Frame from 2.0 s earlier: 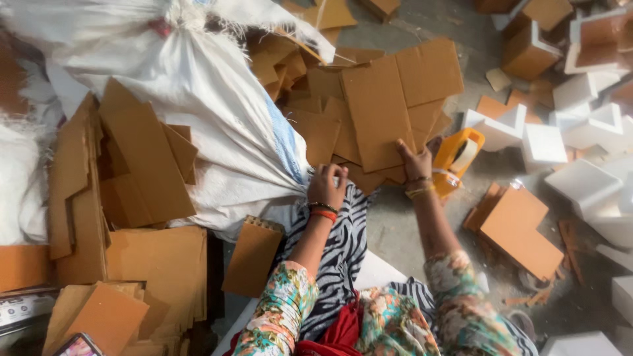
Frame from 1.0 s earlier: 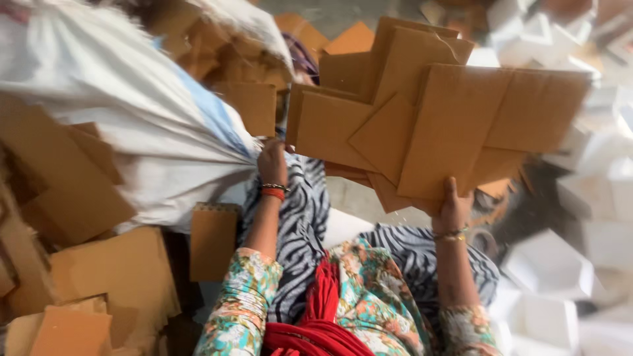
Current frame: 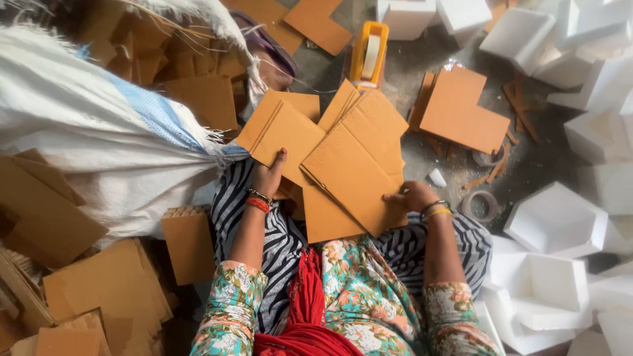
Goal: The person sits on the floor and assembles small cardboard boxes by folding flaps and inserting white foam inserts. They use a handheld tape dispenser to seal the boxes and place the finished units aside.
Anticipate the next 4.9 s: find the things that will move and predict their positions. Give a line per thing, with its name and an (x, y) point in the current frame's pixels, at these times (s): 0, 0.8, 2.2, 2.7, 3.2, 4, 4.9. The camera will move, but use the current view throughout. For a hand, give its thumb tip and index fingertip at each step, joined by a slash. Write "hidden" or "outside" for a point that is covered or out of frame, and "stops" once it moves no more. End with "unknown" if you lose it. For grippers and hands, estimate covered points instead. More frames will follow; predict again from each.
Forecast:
stack of brown L-shaped cardboard sheets: (331, 158) (320, 179) (303, 153) (321, 180) (322, 168) (336, 159) (328, 146)
left hand: (284, 150)/(283, 151) (251, 149)/(255, 146) (271, 161)/(264, 152) (295, 195)/(292, 160) (302, 191)/(300, 181) (318, 188)/(312, 173) (299, 139)/(273, 128)
right hand: (387, 197)/(401, 190) (361, 159)/(368, 152) (314, 184)/(319, 192) (366, 179)/(364, 146) (374, 155)/(391, 131) (398, 153)/(410, 122) (361, 170)/(372, 161)

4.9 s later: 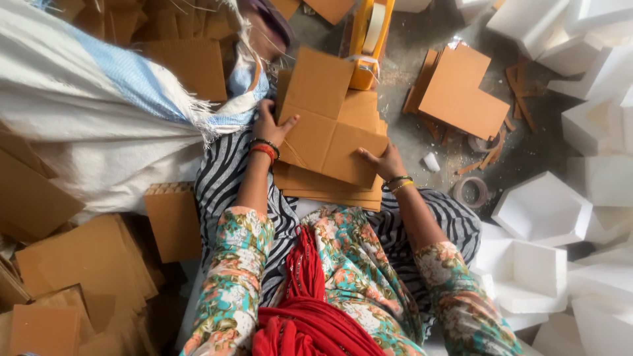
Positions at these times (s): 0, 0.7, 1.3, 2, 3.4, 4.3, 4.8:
stack of brown L-shaped cardboard sheets: (328, 129) (334, 157) (334, 178) (355, 146) (341, 162) (341, 128) (331, 163)
left hand: (299, 120)/(271, 106) (311, 172)/(307, 140) (331, 197)/(331, 196) (318, 172)/(305, 142) (345, 197)/(341, 191) (322, 161)/(313, 124) (315, 167)/(311, 164)
right hand: (362, 154)/(372, 145) (368, 158)/(370, 135) (361, 141)/(372, 116) (402, 153)/(457, 104) (370, 129)/(389, 119) (379, 161)/(384, 131) (383, 150)/(386, 142)

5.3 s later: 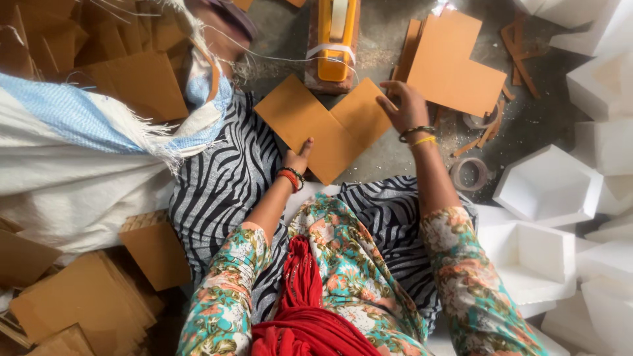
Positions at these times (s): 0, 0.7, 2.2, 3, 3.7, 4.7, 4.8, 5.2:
stack of brown L-shaped cardboard sheets: (326, 133) (329, 134) (299, 130) stops
white foam corner piece: (548, 187) (547, 130) (335, 136) (329, 121) (345, 129) (335, 148) (336, 146) (318, 118)
orange L-shaped cardboard sheet: (452, 65) (452, 65) (418, 62) (327, 161) (343, 146) (336, 165) (338, 165) (321, 148)
brown L-shaped cardboard sheet: (326, 133) (335, 126) (326, 114) (326, 114) (326, 114) (340, 127) (340, 127) (324, 102)
left hand: (313, 141)/(305, 152) (306, 130)/(281, 105) (324, 132)/(319, 105) (326, 121)/(327, 106) (332, 133)/(325, 108) (326, 154)/(317, 113) (328, 153)/(322, 110) (308, 118)/(317, 97)
right hand: (381, 101)/(388, 88) (567, 148)/(600, 128) (424, 110)/(412, 80) (347, 176)/(327, 158) (326, 172)/(326, 151) (360, 140)/(365, 146) (363, 130)/(368, 139) (342, 84)/(344, 96)

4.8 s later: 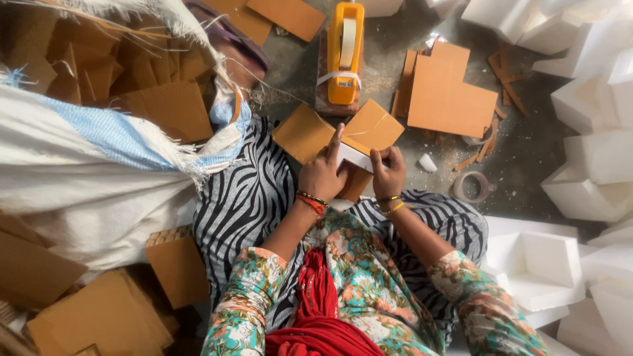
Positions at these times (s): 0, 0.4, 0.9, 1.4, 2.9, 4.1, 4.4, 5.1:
white foam corner piece: (352, 162) (337, 136) (334, 120) (336, 126) (332, 128) (338, 154) (315, 123) (326, 122)
orange L-shaped cardboard sheet: (353, 181) (337, 165) (334, 150) (334, 155) (328, 153) (335, 171) (316, 143) (324, 148)
brown L-shaped cardboard sheet: (354, 145) (338, 121) hidden hidden (324, 112) (333, 139) (307, 107) hidden
left hand: (340, 169)/(338, 128) (321, 136)/(331, 117) (318, 125)/(333, 105) (318, 126)/(335, 108) (334, 123)/(340, 110) (325, 151)/(342, 145) (301, 138)/(292, 125) (327, 119)/(330, 103)
right hand: (375, 150)/(380, 158) (355, 106)/(356, 117) (359, 115)/(369, 131) (345, 116)/(344, 103) (356, 73)/(355, 76) (355, 133)/(348, 126) (347, 136)/(345, 126) (345, 63)/(349, 71)

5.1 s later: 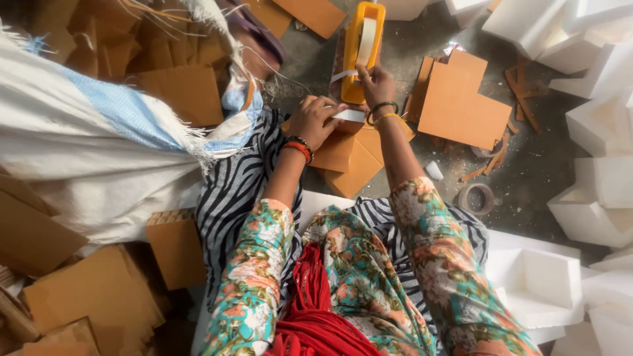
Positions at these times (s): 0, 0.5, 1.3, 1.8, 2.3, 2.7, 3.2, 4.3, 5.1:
white foam corner piece: (338, 125) (341, 118) (376, 163) (356, 167) (355, 158) (360, 159) (366, 165) outside outside
orange L-shaped cardboard sheet: (334, 150) (330, 147) (371, 186) hidden hidden hidden hidden hidden hidden
brown L-shaped cardboard sheet: hidden hidden (372, 144) (358, 169) (353, 159) (362, 162) (371, 193) hidden hidden
white foam corner piece: (404, 9) (404, 9) (404, 9) (404, 9) (404, 9) (404, 9) (404, 9) outside outside
left hand: (339, 122)/(344, 107) (339, 117)/(344, 102) (354, 168)/(358, 152) (338, 149)/(334, 131) (340, 135)/(340, 123) (357, 144)/(344, 125) (364, 195)/(364, 154) (335, 183)/(335, 169) (339, 180)/(339, 166)
right hand: (361, 67)/(364, 76) (356, 129)/(367, 127) (398, 140)/(379, 141) (388, 106)/(389, 94) (361, 130)/(360, 128) (360, 101)/(368, 108) (379, 163)/(376, 142) (400, 28)/(391, 6) (396, 22)/(397, 16)

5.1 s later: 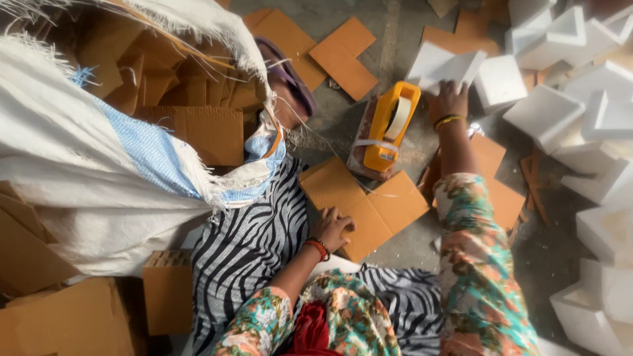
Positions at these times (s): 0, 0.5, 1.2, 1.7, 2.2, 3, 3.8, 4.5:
white foam corner piece: (445, 71) (402, 231) (363, 238) (385, 240) (372, 211) (366, 218) (364, 232) (355, 226)
orange L-shaped cardboard sheet: (492, 188) (492, 188) (492, 188) (479, 186) (381, 247) (370, 252) (357, 256) (353, 252)
left hand: (349, 241)/(352, 227) (328, 208)/(329, 203) (358, 231)/(350, 202) (364, 230)/(371, 204) (350, 219)/(348, 208) (349, 212)/(353, 194) (335, 230)/(347, 200) (335, 234)/(330, 197)
right hand: (427, 99)/(428, 93) (432, 227)/(453, 226) (373, 230)/(381, 211) (442, 211)/(458, 190) (381, 267)/(374, 250) (364, 266)/(353, 249) (430, 219)/(425, 217) (374, 213)/(376, 224)

